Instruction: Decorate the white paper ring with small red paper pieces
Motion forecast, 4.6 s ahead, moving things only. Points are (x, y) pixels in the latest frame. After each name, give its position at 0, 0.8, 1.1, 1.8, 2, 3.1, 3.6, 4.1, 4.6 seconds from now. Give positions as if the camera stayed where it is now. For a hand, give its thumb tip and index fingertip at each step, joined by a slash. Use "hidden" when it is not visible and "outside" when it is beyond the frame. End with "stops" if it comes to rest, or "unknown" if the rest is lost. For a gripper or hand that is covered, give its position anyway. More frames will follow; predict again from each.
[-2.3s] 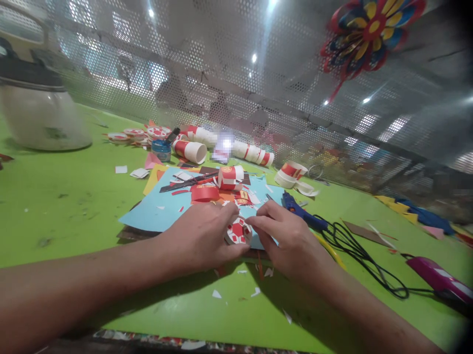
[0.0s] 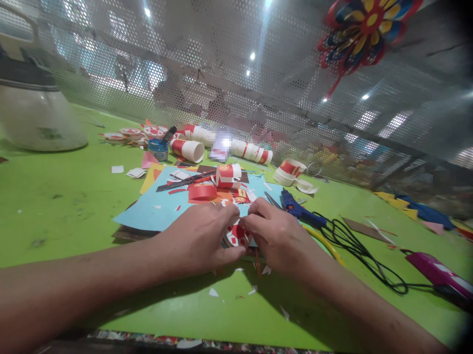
right hand: (251, 230)/(249, 240) (255, 225)/(250, 229) (253, 225)/(254, 232) (251, 224)/(256, 232) (260, 218)/(259, 227) (251, 221)/(255, 225) (257, 222)/(255, 228) (252, 221)/(252, 227) (252, 222)/(252, 229)

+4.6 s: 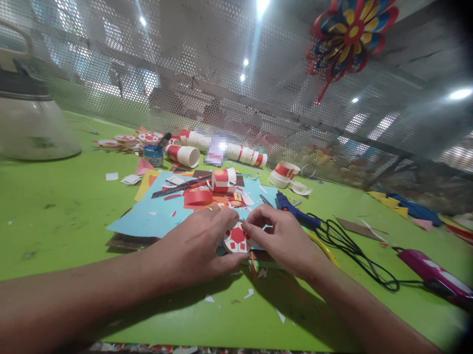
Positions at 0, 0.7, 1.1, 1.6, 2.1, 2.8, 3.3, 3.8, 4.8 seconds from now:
white paper ring with red decorations: (236, 238) (237, 238) (237, 234) (240, 234) (241, 235) (240, 236) (239, 236) (241, 239) (223, 210)
left hand: (241, 252)/(234, 236) (241, 253)/(234, 235) (242, 250)/(235, 230) (239, 250)/(243, 221) (239, 251)/(244, 220) (240, 253)/(243, 229) (238, 252)/(242, 228) (237, 257)/(246, 227) (232, 218)/(224, 197)
right hand: (246, 226)/(247, 232) (245, 226)/(246, 234) (254, 215)/(254, 222) (250, 224)/(253, 237) (248, 231)/(253, 239) (250, 236)/(252, 240) (247, 235)/(251, 241) (247, 231)/(249, 239) (273, 190)/(273, 203)

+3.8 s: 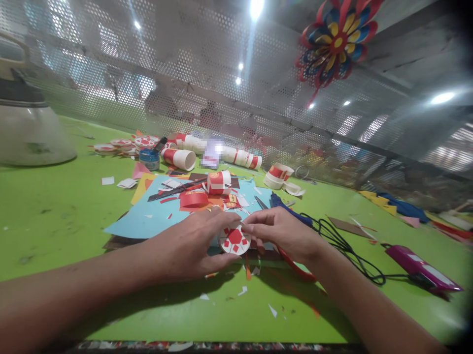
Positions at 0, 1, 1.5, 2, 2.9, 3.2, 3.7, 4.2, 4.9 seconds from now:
white paper ring with red decorations: (235, 239) (218, 211) (203, 178) (203, 180) (202, 182) (203, 185) (218, 217) (218, 225) (229, 228)
small red paper piece: hidden hidden hidden hidden hidden hidden (234, 238) (244, 222) (242, 223)
left hand: (231, 256)/(240, 227) (226, 218)/(219, 199) (220, 182)/(200, 171) unknown
right hand: (240, 230)/(243, 238) (264, 191)/(265, 203) (256, 202)/(256, 208) (239, 216)/(231, 215) (229, 207)/(224, 214) (232, 203)/(229, 209) (238, 238)/(238, 244) (247, 223)/(245, 231) (241, 223)/(243, 233)

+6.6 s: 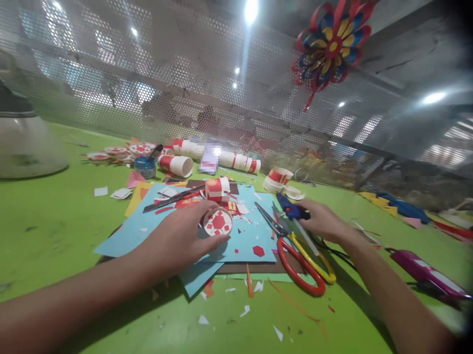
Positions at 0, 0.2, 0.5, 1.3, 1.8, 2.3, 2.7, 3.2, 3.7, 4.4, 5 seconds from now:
white paper ring with red decorations: (217, 223) (218, 226) (218, 231) (219, 236) (219, 236) (219, 236) (219, 237) (219, 236) (219, 237) (219, 234) (213, 226)
blue hot glue gun: (293, 209) (302, 193) (275, 225) (271, 230) (271, 231) (271, 230) (272, 230) (272, 234) (272, 237) (294, 198) (281, 217)
left hand: (223, 233)/(219, 214) (222, 236)/(219, 215) (224, 242)/(219, 221) (223, 244)/(219, 226) (223, 245)/(218, 227) (223, 246)/(220, 227) (223, 246)/(218, 227) (222, 246)/(218, 227) (223, 247)/(218, 227) (224, 244)/(218, 225) (220, 233)/(212, 219)
right hand: (300, 219)/(290, 211) (299, 203)/(292, 202) (279, 239)/(272, 249) (273, 245)/(282, 260) (272, 246)/(281, 262) (272, 246)/(280, 263) (272, 244)/(280, 261) (272, 249)/(285, 267) (272, 250)/(287, 266) (286, 207)/(290, 217) (294, 228)/(281, 216)

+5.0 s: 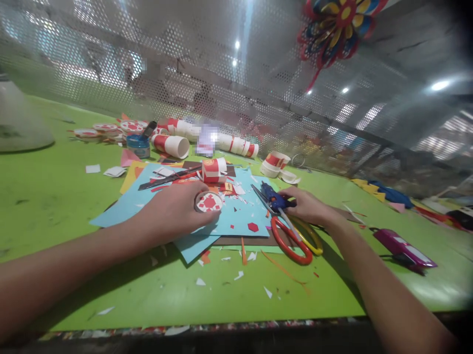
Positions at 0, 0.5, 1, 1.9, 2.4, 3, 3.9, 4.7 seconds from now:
white paper ring with red decorations: (209, 204) (209, 205) (211, 205) (219, 217) (218, 218) (219, 220) stops
small red paper piece: (232, 226) (232, 226) (231, 221) (228, 208) (224, 216) (225, 218) (224, 219) hidden
left hand: (217, 210)/(209, 198) (215, 210)/(206, 205) (214, 210)/(208, 204) (221, 223)/(215, 214) (219, 227)/(213, 216) (220, 229)/(214, 217) stops
right hand: (288, 208)/(276, 197) (236, 223)/(236, 227) unknown

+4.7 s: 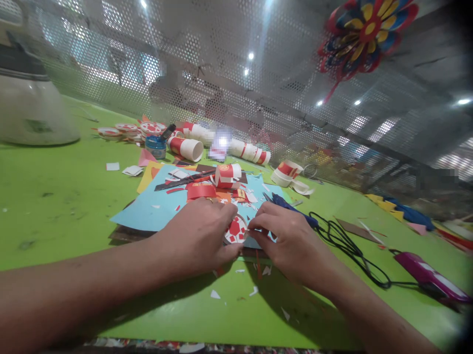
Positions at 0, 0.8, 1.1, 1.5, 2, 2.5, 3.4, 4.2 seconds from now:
white paper ring with red decorations: (235, 230) (228, 230) stops
left hand: (236, 240)/(230, 222) (236, 239)/(220, 227) (239, 241)/(218, 225) (235, 237)/(228, 221) (234, 237)/(230, 221) stops
right hand: (251, 229)/(251, 238) (266, 215)/(267, 224) (270, 251)/(266, 257) (266, 264)/(261, 272) (268, 260)/(267, 267) (272, 257)/(273, 259) (275, 260)/(275, 265) (274, 263)/(271, 272)

